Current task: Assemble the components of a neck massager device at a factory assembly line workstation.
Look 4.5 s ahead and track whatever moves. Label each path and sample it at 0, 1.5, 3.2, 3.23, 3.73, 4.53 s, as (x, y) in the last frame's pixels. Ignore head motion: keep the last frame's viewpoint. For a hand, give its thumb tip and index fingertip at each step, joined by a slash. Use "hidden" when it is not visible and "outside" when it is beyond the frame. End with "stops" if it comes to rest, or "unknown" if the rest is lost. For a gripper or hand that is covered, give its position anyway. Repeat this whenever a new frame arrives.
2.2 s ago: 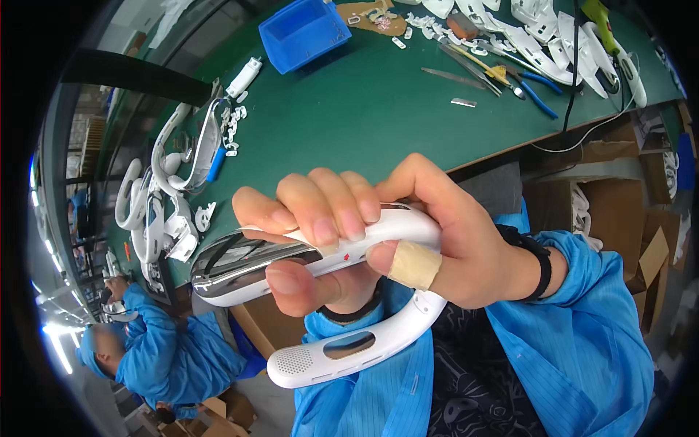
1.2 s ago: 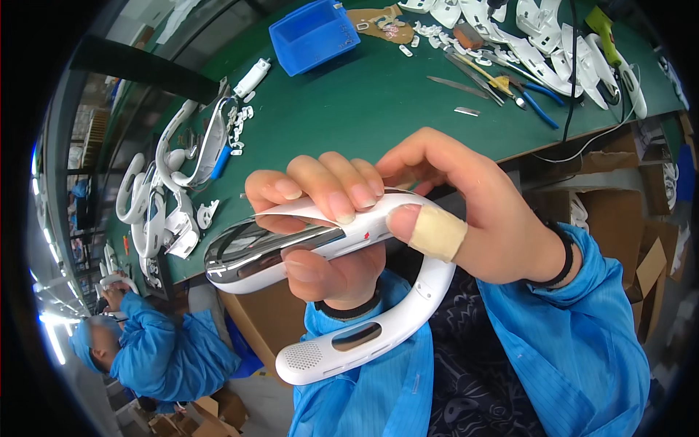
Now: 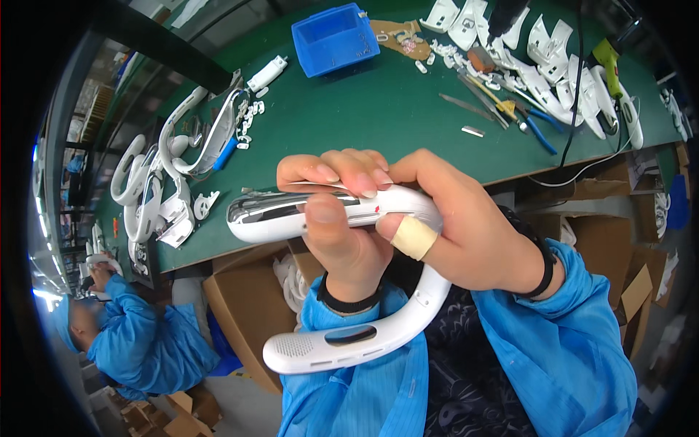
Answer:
white neck massager with chrome tips: (417, 210) (413, 283) (392, 219) (394, 220) (399, 229) (404, 313)
left hand: (299, 222)/(315, 174) (341, 211)/(313, 142) (241, 314)/(287, 187) (245, 320)/(288, 193) (274, 310)/(305, 228) (361, 327)/(355, 213)
right hand: (388, 236)/(392, 188) (408, 217)/(415, 201) (353, 248)/(346, 197) (354, 252)/(346, 200) (360, 265)/(352, 212) (422, 221)/(386, 150)

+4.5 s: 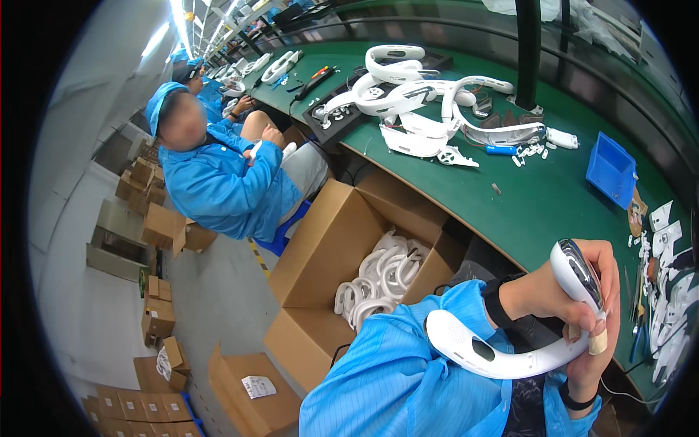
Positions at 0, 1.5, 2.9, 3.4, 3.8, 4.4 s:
white neck massager with chrome tips: (552, 357) (569, 340) (596, 323) (596, 316) (572, 361) (606, 316)
left hand: (585, 337)/(603, 289) (563, 313)/(588, 277) (556, 314)/(590, 287) (518, 256)/(588, 230) (539, 273)/(603, 241) (520, 280)/(611, 215)
right hand: (608, 319)/(600, 271) (573, 316)/(578, 286) (571, 315)/(581, 286) (575, 318)/(593, 275) (569, 302)/(599, 276) (582, 319)/(617, 266)

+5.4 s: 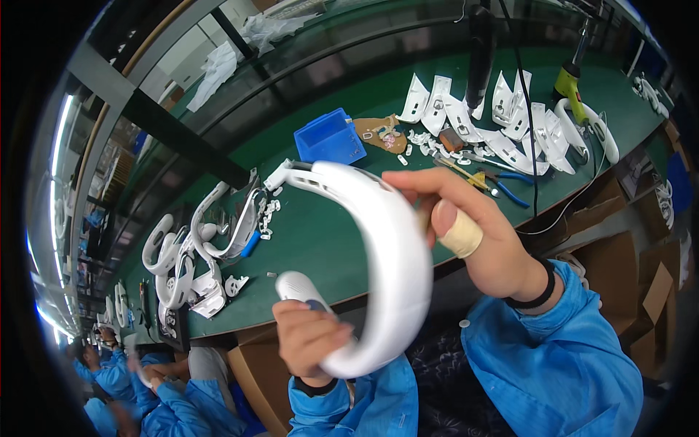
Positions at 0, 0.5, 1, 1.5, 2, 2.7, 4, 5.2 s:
white neck massager with chrome tips: (399, 257) (326, 210) (334, 212) (336, 237) (333, 255) (331, 248) (330, 195) (319, 181)
left hand: (344, 340)/(342, 323) (267, 303)/(294, 270) (276, 300)/(306, 272) (268, 297)/(302, 272) (265, 294)/(294, 248) (271, 282)/(299, 246) (273, 288)/(308, 264) (265, 307)/(307, 247)
right hand: (416, 221)/(393, 180) (414, 285)/(398, 196) (419, 283)/(400, 209) (418, 249)/(386, 243) (402, 271)/(388, 289) (404, 272)/(377, 285) (421, 272)/(405, 195) (442, 233)/(422, 168)

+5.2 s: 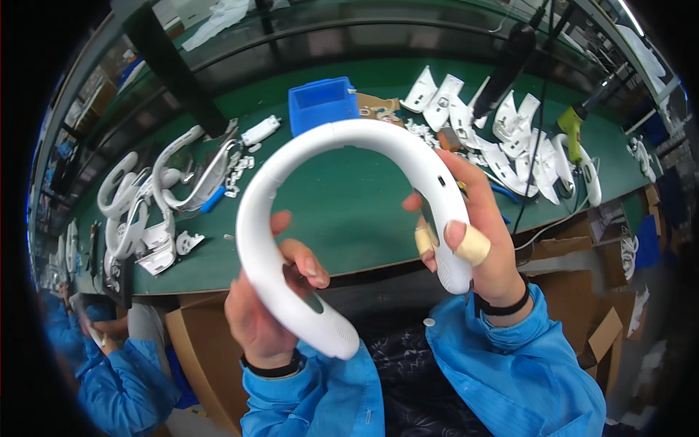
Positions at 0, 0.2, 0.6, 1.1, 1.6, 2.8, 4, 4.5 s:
white neck massager with chrome tips: (322, 138) (300, 135) (292, 144) (337, 103) (260, 197) (255, 187) (308, 137) (313, 123)
left hand: (226, 275)/(282, 211) (232, 320)/(272, 206) (273, 304)/(264, 196) (255, 230)/(262, 186) (295, 183)/(308, 166) (258, 195)/(266, 170) (274, 199)/(274, 178) (258, 213)/(255, 176)
right hand: (446, 226)/(431, 155) (463, 185)/(419, 153) (461, 184)/(413, 163) (438, 222)/(435, 135) (342, 349)/(332, 185) (351, 324)/(357, 211) (406, 276)/(429, 197) (403, 261)/(428, 169)

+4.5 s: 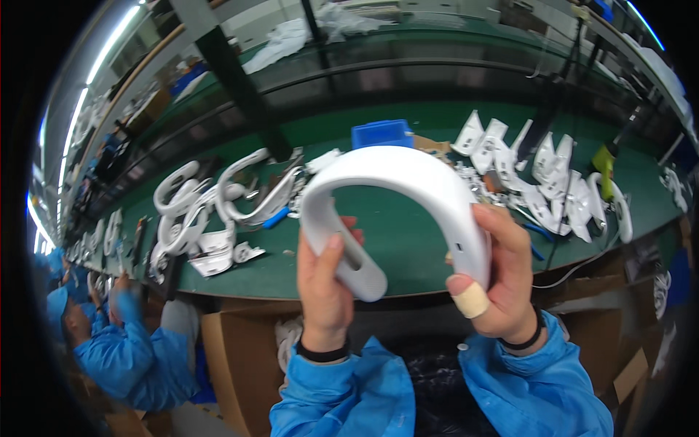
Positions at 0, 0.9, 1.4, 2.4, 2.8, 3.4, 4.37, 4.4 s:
white neck massager with chrome tips: (388, 166) (388, 208) (288, 198) (292, 210) (301, 215) (309, 213) outside outside
left hand: (334, 235)/(330, 203) (316, 249)/(311, 205) (252, 260)/(298, 252) (249, 262)/(295, 252) (264, 263)/(314, 251) (268, 266)/(331, 256) (471, 328)/(471, 324) (468, 323)/(467, 322)
right hand: (452, 283)/(476, 211) (433, 288)/(456, 235) (408, 325)/(406, 282) (409, 332)/(407, 294) (404, 331)/(410, 288) (400, 324)/(410, 292) outside outside

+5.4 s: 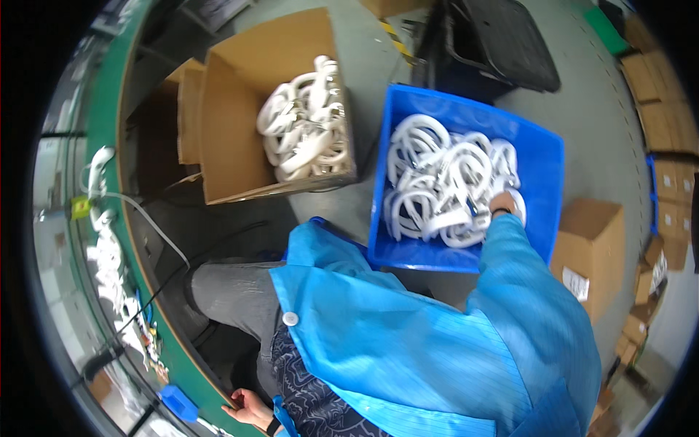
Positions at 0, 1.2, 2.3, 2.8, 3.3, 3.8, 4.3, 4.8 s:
white neck massager with small dark button panel: hidden (282, 111) (152, 382) outside outside outside outside outside
left hand: (222, 405)/(223, 399) (240, 417)/(237, 400) outside/(182, 394) outside outside outside outside outside
right hand: (495, 196)/(499, 197) (289, 126)/(289, 122) (168, 400)/(155, 374) outside outside (179, 428)/(173, 432) (185, 435)/(177, 436) (183, 426)/(179, 434)

